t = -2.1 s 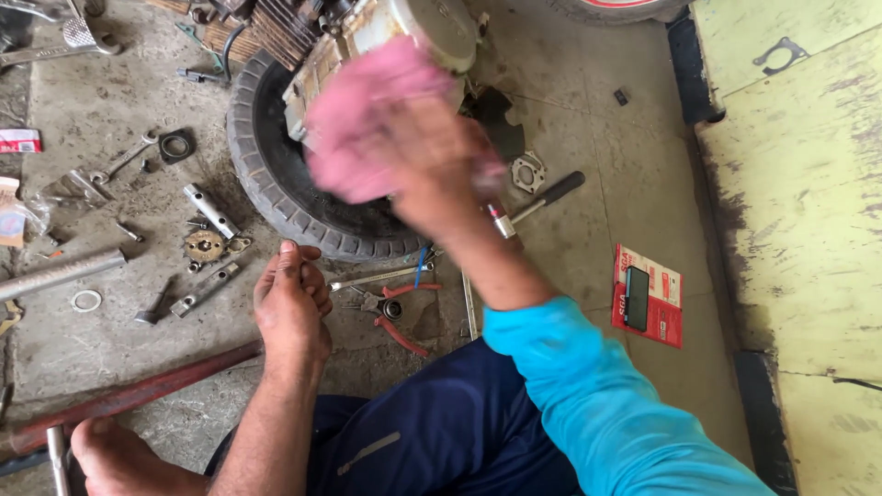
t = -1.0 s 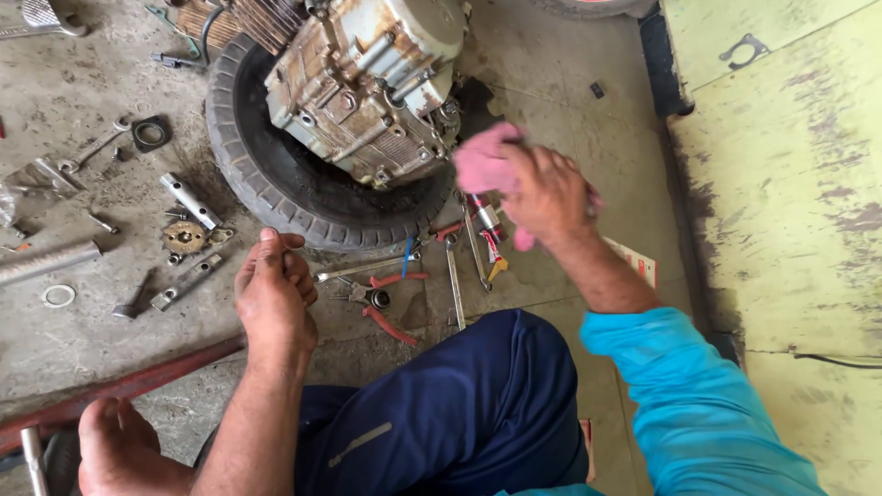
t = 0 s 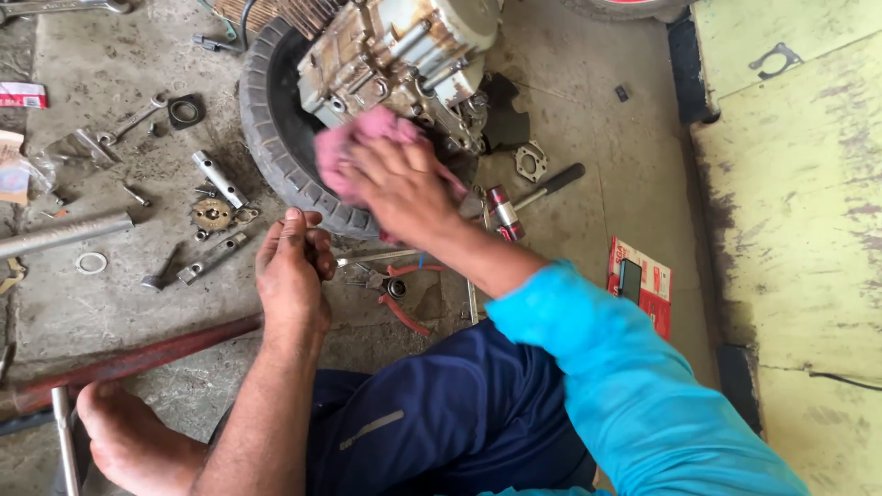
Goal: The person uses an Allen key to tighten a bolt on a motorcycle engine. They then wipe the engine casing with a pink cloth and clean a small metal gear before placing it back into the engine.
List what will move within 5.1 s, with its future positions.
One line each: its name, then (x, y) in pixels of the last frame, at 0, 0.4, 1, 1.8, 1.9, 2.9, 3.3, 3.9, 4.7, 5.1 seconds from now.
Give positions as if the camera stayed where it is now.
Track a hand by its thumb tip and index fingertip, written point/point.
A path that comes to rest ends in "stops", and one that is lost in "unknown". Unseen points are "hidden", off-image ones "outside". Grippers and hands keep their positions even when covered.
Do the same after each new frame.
pink cloth: (365, 149) (375, 143) (331, 135) (339, 216) (321, 231) (224, 233) (336, 267) (235, 203) (262, 265) (280, 279)
left hand: (290, 211)/(314, 221) (265, 213)/(292, 223) (273, 209)/(299, 219) (344, 225)/(359, 213) (329, 227)/(356, 214) (267, 242)/(242, 214) (383, 293)/(378, 265) (232, 238)/(300, 203) (310, 255)/(301, 241) (329, 293)/(311, 266)
right hand: (374, 184)/(352, 157) (359, 183)/(358, 150) (339, 169)/(331, 141) (355, 221)/(382, 185) (339, 242)/(354, 203) (302, 296)/(293, 229) (372, 220)/(341, 196) (380, 228)/(314, 293) (346, 255)/(355, 217) (352, 324)/(337, 217)

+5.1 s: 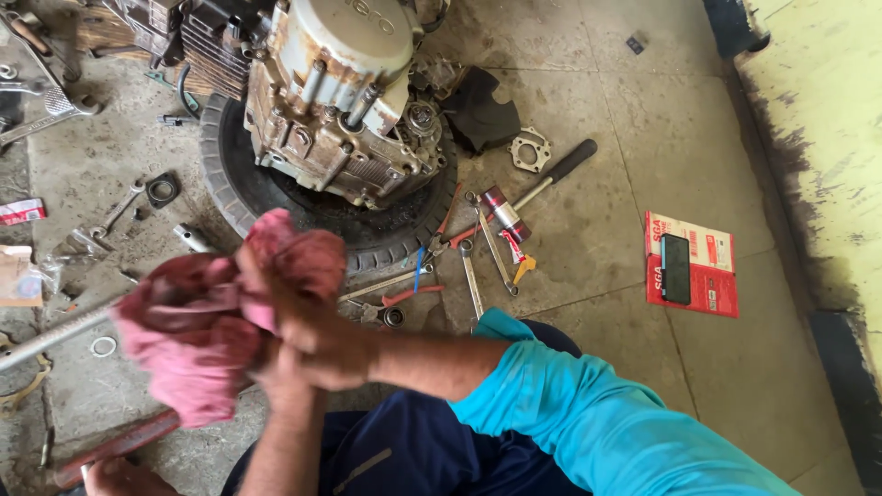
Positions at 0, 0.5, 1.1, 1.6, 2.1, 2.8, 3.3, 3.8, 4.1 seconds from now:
pink cloth: (220, 314) (278, 319) (297, 304) (242, 287) (286, 275) (85, 313) outside outside outside
left hand: (290, 307)/(268, 284) (303, 294)/(310, 262) (279, 275)/(266, 244) (241, 281)/(243, 283) (242, 268)/(246, 273) outside/(2, 281) outside (61, 322)/(46, 321) (118, 297)/(45, 280)
right hand: (282, 352)/(251, 241) (343, 315)/(277, 246) (286, 378)/(269, 238) (420, 118)/(423, 108) (431, 103)/(437, 86) (416, 94)/(420, 80) (420, 70)/(426, 50) (359, 144)/(359, 123) (356, 156)/(354, 135)

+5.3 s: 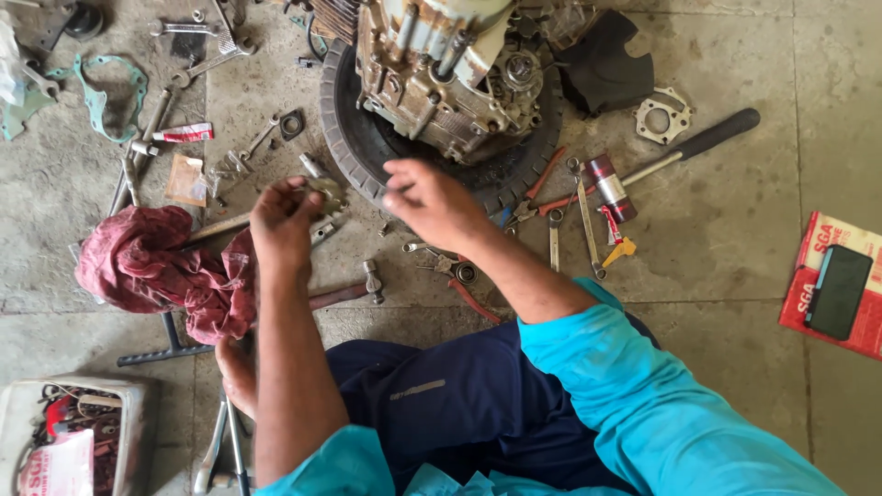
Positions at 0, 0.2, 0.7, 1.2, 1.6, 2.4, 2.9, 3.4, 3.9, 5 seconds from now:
pink cloth: (165, 269) (165, 269) (152, 273) (264, 313) (360, 260) (401, 218) (403, 221) (400, 220) (417, 243) (383, 191)
small metal sprocket gear: (325, 196) (355, 217) (367, 187) (351, 248) hidden hidden (421, 175) (400, 189) (385, 195) hidden
left hand: (318, 197)/(306, 184) (335, 218)/(325, 200) (211, 287)/(190, 292) (243, 326)/(238, 259) (349, 234)/(350, 212) (411, 211)/(412, 193) (411, 210)/(413, 193) (412, 197)/(364, 184) (422, 193)/(444, 182) (429, 205)/(433, 184)
right hand: (387, 198)/(389, 170) (372, 219)/(371, 207) (393, 181)/(390, 174) (365, 230)/(360, 217) (376, 262)/(386, 243) (441, 199)/(444, 184) (450, 180)/(449, 164) (458, 173)/(454, 170) (435, 179)/(441, 167) (430, 205)/(437, 171)

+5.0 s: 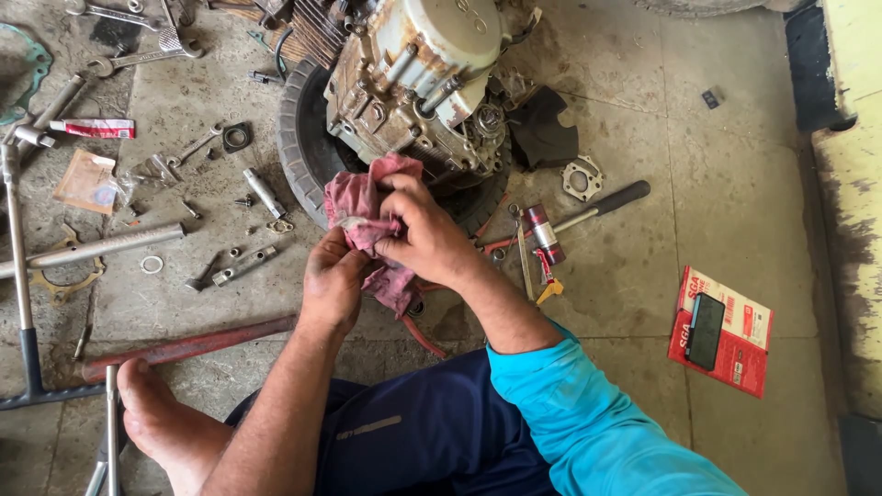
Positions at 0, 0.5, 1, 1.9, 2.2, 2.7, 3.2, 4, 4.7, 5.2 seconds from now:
pink cloth: (375, 220) (386, 227) (382, 225) (359, 225) (350, 218) (347, 217) (358, 220) (358, 209) stops
small metal sprocket gear: hidden (368, 236) hidden hidden hidden hidden hidden (356, 265) (349, 253) (343, 245)
left hand: (368, 244)/(372, 223) (381, 248)/(386, 224) (358, 233)/(378, 224) (281, 214)/(339, 181) (287, 214)/(338, 186) (265, 229)/(341, 188) (274, 242)/(374, 216) (288, 237)/(361, 195) (314, 216)/(363, 186) (289, 215)/(346, 190)
right hand: (372, 243)/(386, 211) (396, 222)/(396, 189) (381, 225)/(389, 189) (375, 239)/(356, 204) (354, 255)/(350, 219) (344, 273)/(356, 251) (338, 256)/(371, 200) (342, 244)/(364, 183) (349, 260)/(369, 188) (353, 233)/(370, 183)

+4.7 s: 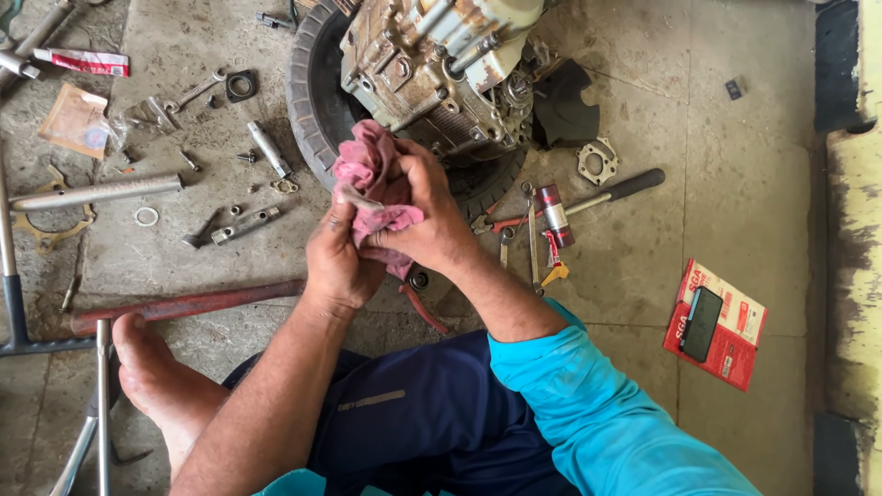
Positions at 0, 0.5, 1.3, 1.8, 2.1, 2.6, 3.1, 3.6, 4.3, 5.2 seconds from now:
pink cloth: (375, 190) (377, 186) (374, 204) (430, 176) (371, 218) (381, 207) (376, 205) (379, 179) (381, 349) (438, 325)
small metal sprocket gear: (360, 230) (355, 221) (351, 223) (320, 227) (324, 231) (331, 238) (338, 246) (354, 241) (291, 227) (365, 247)
left hand: (328, 187)/(380, 161) (301, 184)/(362, 163) (297, 181)/(345, 173) (236, 183)/(330, 155) (272, 194)/(360, 169) (260, 195)/(358, 149) (263, 190)/(359, 153) (266, 201)/(373, 159) (195, 203)/(305, 138) (343, 232)/(368, 176)
right hand: (359, 237)/(387, 163) (365, 209)/(388, 159) (372, 217)/(384, 183) (443, 167)/(472, 117) (332, 278)/(341, 209) (333, 247)/(343, 211) (333, 243)/(348, 197) (359, 192)/(374, 172) (365, 326)/(361, 280) (356, 284)/(367, 215)

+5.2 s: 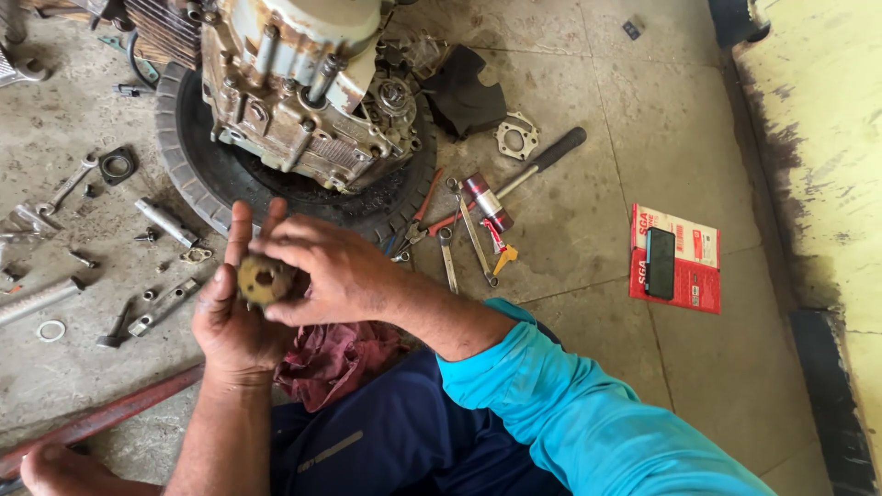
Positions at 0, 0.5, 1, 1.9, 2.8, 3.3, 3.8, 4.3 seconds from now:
small metal sprocket gear: (265, 278) (436, 77) (408, 81) (406, 79) (410, 77) (406, 79) (400, 83) (398, 85)
left hand: (220, 276)/(243, 202) (209, 261)/(272, 195) (211, 264)/(273, 199) (207, 265)/(270, 199) (206, 263)/(272, 199) (200, 265)/(268, 200) (194, 265)/(261, 202) (194, 264)/(261, 203)
right hand: (271, 317)/(257, 243) (416, 103)/(443, 64) (399, 108)/(415, 60) (397, 105)/(415, 65) (408, 105)/(418, 62) (411, 108)/(412, 68) (401, 114)/(408, 77) (396, 116)/(409, 76)

